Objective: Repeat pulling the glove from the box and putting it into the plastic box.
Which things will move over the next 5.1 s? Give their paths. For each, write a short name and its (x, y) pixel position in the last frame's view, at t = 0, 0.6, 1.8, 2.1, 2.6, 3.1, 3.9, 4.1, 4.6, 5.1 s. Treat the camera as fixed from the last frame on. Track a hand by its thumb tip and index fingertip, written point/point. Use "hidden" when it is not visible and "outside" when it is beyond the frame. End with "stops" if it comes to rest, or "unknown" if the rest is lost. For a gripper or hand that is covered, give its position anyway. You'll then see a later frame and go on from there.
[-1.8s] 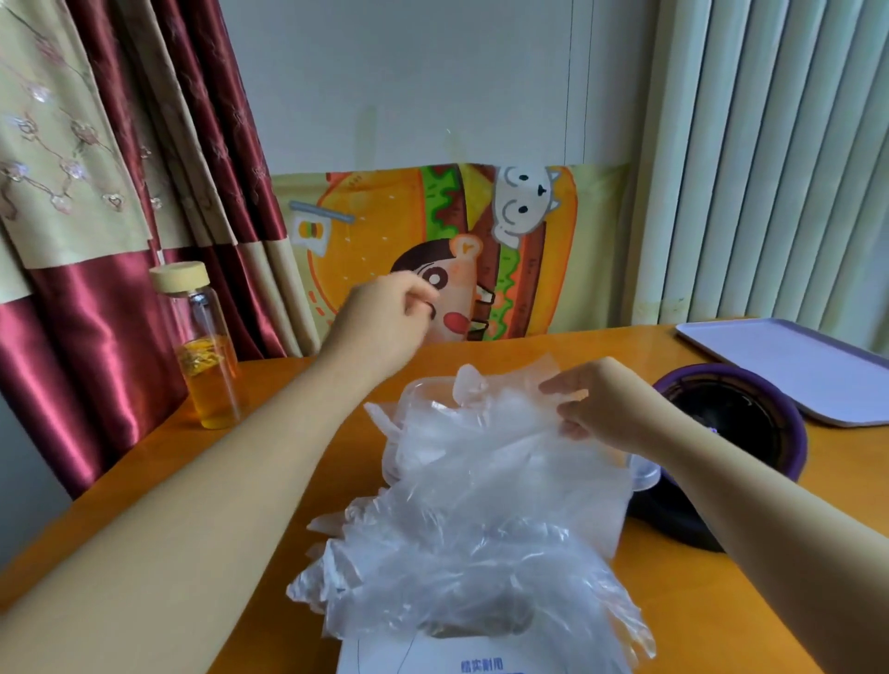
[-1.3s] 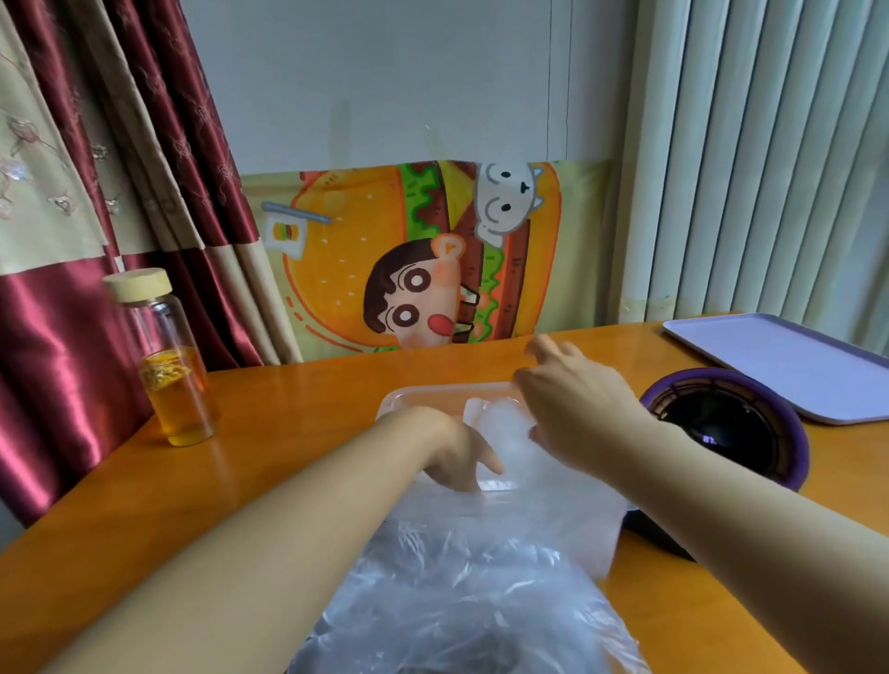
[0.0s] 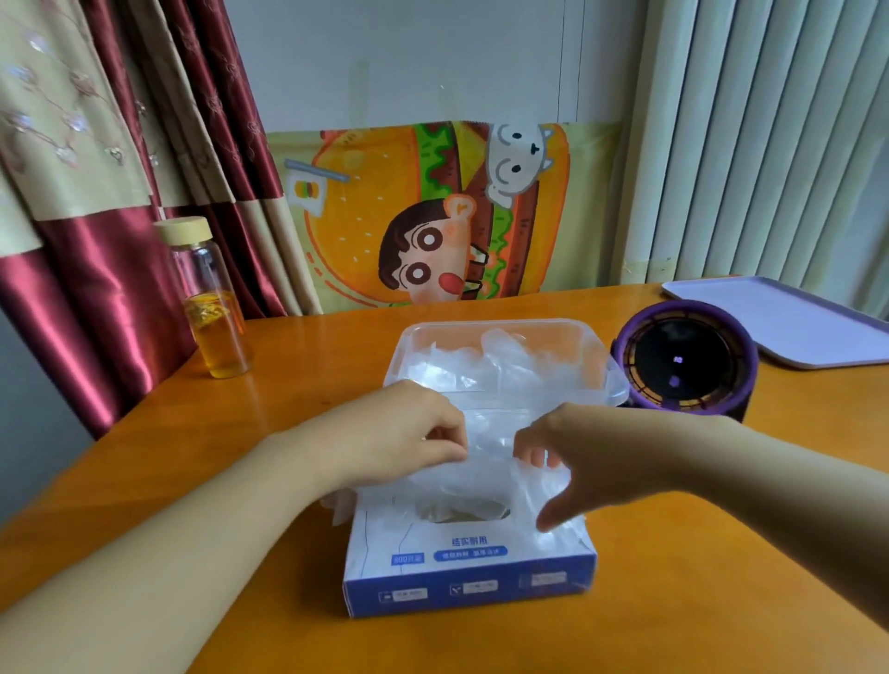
clear disposable plastic glove: (465, 479) (482, 335) (496, 392) (495, 398) hidden hidden hidden hidden hidden hidden
clear disposable plastic glove: hidden hidden hidden hidden (443, 478) (466, 424) (485, 379) (491, 367) (529, 297) (488, 297)
clear disposable plastic glove: hidden hidden hidden hidden hidden hidden hidden hidden (365, 380) (396, 463)
left hand: (472, 451)/(470, 459) (432, 263)/(424, 295) (464, 391)/(470, 373) (479, 418)/(456, 396) (483, 450)/(483, 424) (459, 375)/(456, 393) (483, 320)/(491, 298) (448, 307)/(465, 311) (361, 307)/(392, 295) (506, 496)/(501, 503)
right hand: (529, 526)/(502, 460) (521, 272)/(522, 296) (531, 384)/(501, 365) (533, 403)/(506, 368) (505, 497)/(473, 453) (513, 387)/(505, 390) (502, 321)/(512, 325) (506, 320)/(521, 330) (589, 230)/(583, 249) (531, 231)/(525, 253)

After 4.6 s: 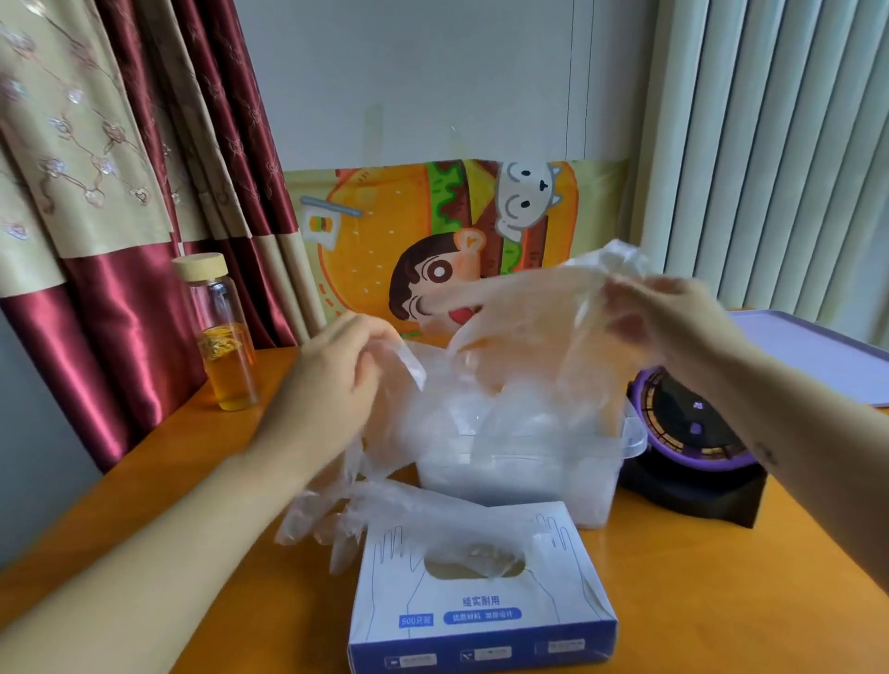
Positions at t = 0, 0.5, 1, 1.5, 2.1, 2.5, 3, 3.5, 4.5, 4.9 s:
clear disposable plastic glove: (542, 341) (501, 341) (517, 342) (476, 323) (511, 407) (511, 428) (508, 420) hidden hidden hidden
clear disposable plastic glove: (375, 424) (405, 511) (415, 543) (415, 543) (415, 543) (415, 543) (415, 543) (436, 539) (479, 364) (472, 352)
left hand: (373, 351)/(404, 339) (519, 549)/(514, 556) (470, 362)/(469, 360) (443, 278)/(464, 265) (519, 372)/(528, 358) (495, 448)/(516, 405) (498, 407)/(501, 366) (472, 539)/(478, 473) (435, 302)/(438, 312) (397, 323)/(402, 347)
right hand: (603, 274)/(596, 293) (544, 275)/(537, 296) (523, 296)/(513, 311) (539, 260)/(564, 232) (555, 370)/(543, 340) (525, 439)/(501, 397) (524, 411)/(511, 367) (463, 478)/(461, 487) (512, 293)/(501, 291) (542, 311)/(570, 291)

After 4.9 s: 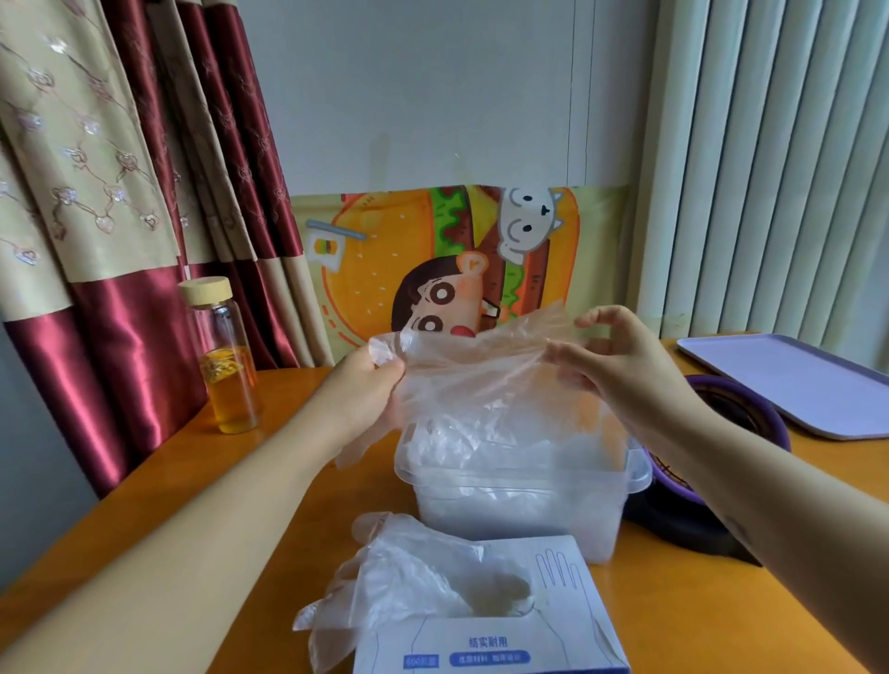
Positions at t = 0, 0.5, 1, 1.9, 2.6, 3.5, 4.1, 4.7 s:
clear disposable plastic glove: (472, 382) (477, 420) (449, 398) (520, 447) (514, 459) hidden hidden hidden
clear disposable plastic glove: hidden hidden hidden hidden hidden (425, 561) (449, 464) (477, 471)
left hand: (397, 352)/(403, 377) (501, 383)/(506, 372) (434, 328)/(430, 340) (505, 489)/(512, 442) (507, 461)/(500, 432) (465, 522)/(444, 535) (431, 427)/(417, 469) (422, 420)/(462, 429)
right hand: (543, 343)/(571, 323) (525, 355)/(542, 335) (508, 373)/(477, 328) (560, 410)/(563, 393) (541, 475)/(530, 434) (492, 570)/(518, 572) (505, 465)/(513, 485) (519, 446)/(537, 460)

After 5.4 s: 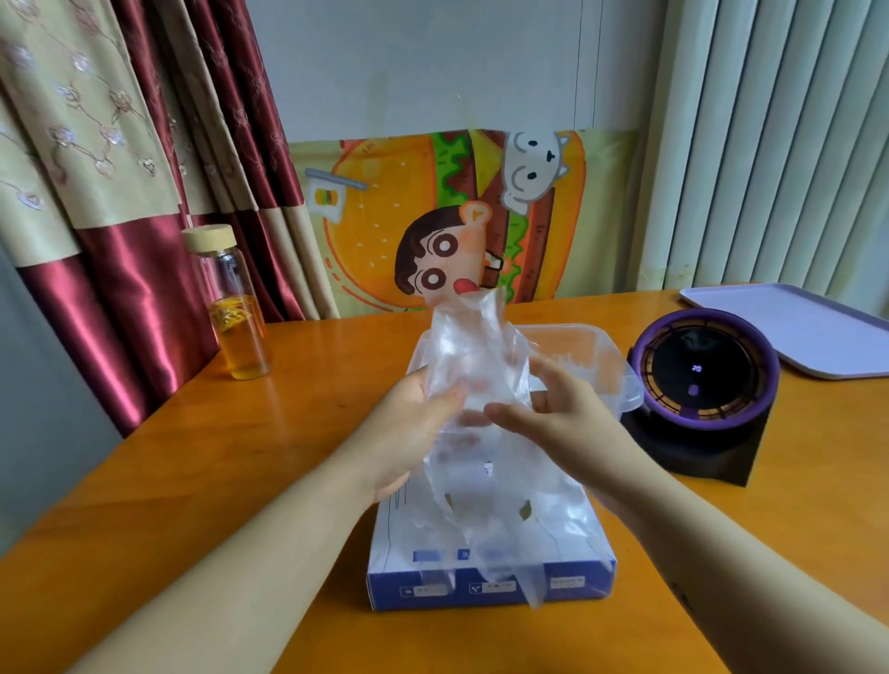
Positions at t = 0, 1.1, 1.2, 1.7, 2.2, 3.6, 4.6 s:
clear disposable plastic glove: (479, 389) (544, 376) (540, 370) (511, 383) (461, 356) (448, 336) (531, 386)
clear disposable plastic glove: hidden (499, 536) (482, 519) stops
left hand: (483, 373)/(499, 369) (556, 507)/(530, 499) (529, 463)/(508, 458) (490, 330)/(499, 312) (463, 282)/(469, 257) (430, 289)/(433, 292) (508, 410)/(520, 365)
right hand: (474, 400)/(482, 368) (552, 332)/(548, 340) (552, 324)/(546, 322) (505, 308)/(471, 314) (490, 256)/(494, 166) (501, 303)/(473, 263) (570, 393)/(560, 366)

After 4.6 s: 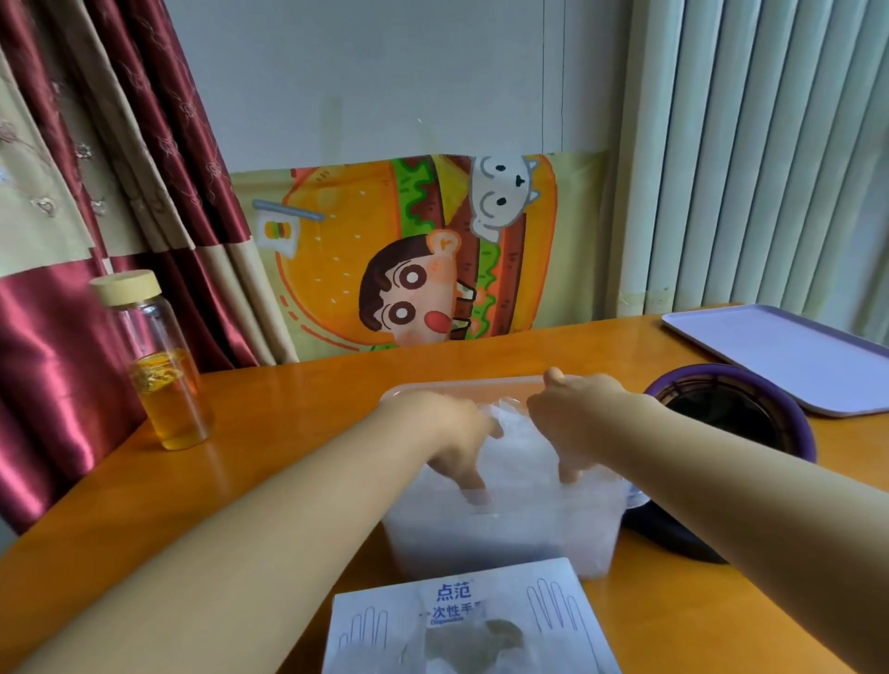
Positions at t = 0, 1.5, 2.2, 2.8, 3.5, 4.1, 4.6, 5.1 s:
clear disposable plastic glove: (479, 646) (465, 592) (424, 444) (406, 545) (437, 473) (493, 464) (497, 455) (487, 466)
left hand: (489, 496)/(500, 429) (477, 578)/(465, 563) (384, 388)/(416, 409) (427, 439)/(423, 438) (386, 366)/(379, 384) (499, 421)/(499, 374) (476, 475)/(468, 449) (464, 499)/(468, 447)
right hand: (562, 469)/(547, 430) (466, 487)/(463, 510) (478, 398)/(472, 401) (492, 477)/(431, 409) (488, 374)/(534, 348) (536, 430)/(517, 377) (534, 419)/(516, 395) (498, 459)/(491, 440)

